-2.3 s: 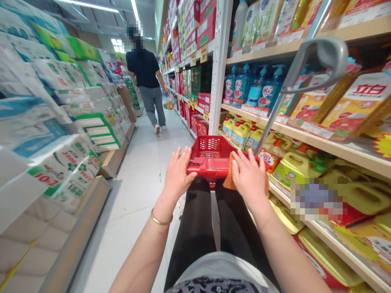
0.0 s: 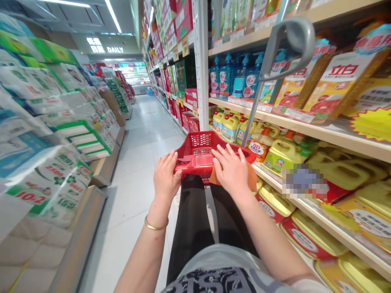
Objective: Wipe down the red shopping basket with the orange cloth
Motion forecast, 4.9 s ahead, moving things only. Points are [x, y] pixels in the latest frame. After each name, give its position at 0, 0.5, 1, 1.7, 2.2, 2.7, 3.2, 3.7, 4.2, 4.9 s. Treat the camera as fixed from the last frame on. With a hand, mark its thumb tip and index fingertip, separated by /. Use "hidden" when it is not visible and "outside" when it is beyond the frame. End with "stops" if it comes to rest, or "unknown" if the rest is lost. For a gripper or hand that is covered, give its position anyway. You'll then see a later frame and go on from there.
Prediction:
orange cloth: [241, 177] [234, 174] [236, 175] [229, 175] [235, 175] [222, 173] [200, 170] [229, 170] [226, 169] [226, 172]
left hand: [182, 172]/[179, 153] [185, 173]/[178, 152] [184, 166]/[179, 150] [186, 173]/[178, 152] [176, 180]/[166, 152] [153, 184]/[145, 160] [153, 189]/[144, 164] [167, 178]/[153, 160] [194, 164]/[186, 145] [195, 165]/[185, 145]
right hand: [216, 160]/[212, 151] [197, 163]/[196, 150] [204, 160]/[203, 150] [190, 162]/[188, 154] [201, 162]/[200, 152] [180, 173]/[176, 159] [160, 171]/[159, 159] [221, 153]/[218, 149] [225, 155]/[222, 148] [226, 152]/[225, 147]

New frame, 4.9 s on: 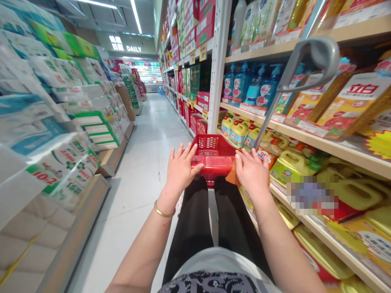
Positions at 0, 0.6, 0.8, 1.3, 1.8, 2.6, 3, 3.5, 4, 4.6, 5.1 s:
orange cloth: [234, 175] [235, 175] [240, 179] [246, 179] [234, 174] [232, 193] [226, 212] [213, 204] [227, 214] [209, 187] hidden
left hand: [205, 165]/[197, 145] [203, 163]/[197, 146] [202, 164]/[196, 146] [203, 164]/[195, 147] [202, 164]/[197, 148] [206, 181]/[201, 159] [223, 197]/[218, 188] [201, 186]/[200, 181] [203, 203]/[210, 191] [216, 203]/[221, 190] [193, 174]/[200, 165]
right hand: [236, 156]/[235, 151] [237, 158]/[235, 150] [206, 163]/[206, 152] [217, 161]/[215, 152] [237, 160]/[233, 153] [245, 171]/[227, 165] [240, 178]/[220, 171] [229, 213]/[220, 194] [243, 198]/[242, 191] [248, 201]/[234, 197] unknown

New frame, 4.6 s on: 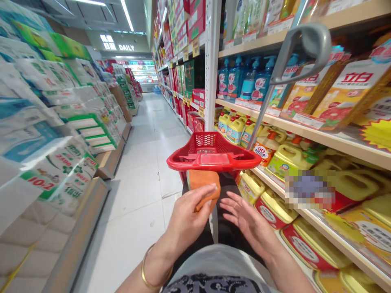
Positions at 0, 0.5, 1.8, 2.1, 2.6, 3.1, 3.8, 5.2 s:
orange cloth: [204, 186] hidden [226, 166] [222, 169] [210, 164] [218, 175] [232, 169] [225, 170]
left hand: [212, 202]/[216, 188] [188, 173]/[193, 164] [188, 156]/[187, 145] [187, 156]/[187, 145] [188, 157]/[188, 147] [188, 156]/[189, 161] [195, 157]/[192, 166] [203, 169]/[194, 150]

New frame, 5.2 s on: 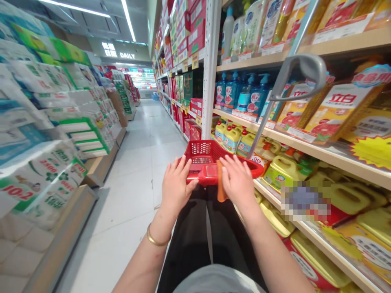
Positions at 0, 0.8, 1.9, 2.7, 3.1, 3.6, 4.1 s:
orange cloth: [221, 182] [228, 189] [232, 184] [228, 183] [228, 184] [229, 184] [223, 186]
right hand: [222, 169]/[218, 160] [230, 168]/[226, 160] [232, 166]/[227, 160] [233, 169]/[229, 162] [232, 170]/[228, 161] [232, 169]/[228, 162] [197, 176]/[194, 164]

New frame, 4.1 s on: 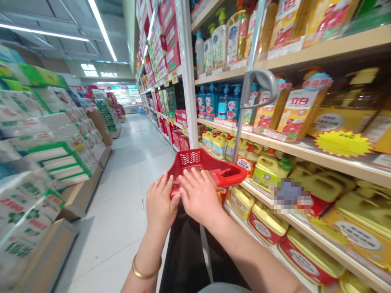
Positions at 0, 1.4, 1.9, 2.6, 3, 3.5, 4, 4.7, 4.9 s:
orange cloth: [211, 195] [218, 189] [199, 206] [197, 194] [204, 205] [220, 192] [213, 192] [221, 191] [197, 208]
right hand: [183, 188]/[180, 176] [219, 171]/[215, 167] [187, 182]/[185, 172] [192, 184]/[190, 174] [201, 181]/[197, 172] [222, 172]/[218, 167] [213, 177]/[210, 169] [219, 175]/[215, 168] [192, 184]/[189, 174]

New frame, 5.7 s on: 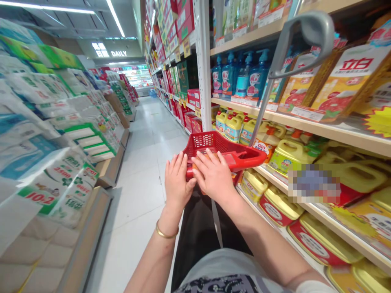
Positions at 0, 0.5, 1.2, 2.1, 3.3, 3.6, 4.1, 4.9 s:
orange cloth: [206, 179] [228, 174] [228, 174] [224, 175] [203, 176] [239, 173] [232, 175] [230, 173]
left hand: [197, 180]/[188, 154] [197, 180]/[188, 155] [196, 178]/[188, 156] [194, 178]/[188, 156] [192, 182]/[186, 157] [195, 182]/[182, 155] stops
right hand: [197, 169]/[194, 158] [231, 160]/[227, 151] [231, 160]/[228, 151] [222, 162]/[219, 152] [197, 168]/[195, 158] [237, 155]/[234, 147] [232, 158]/[230, 149] [234, 156]/[229, 149]

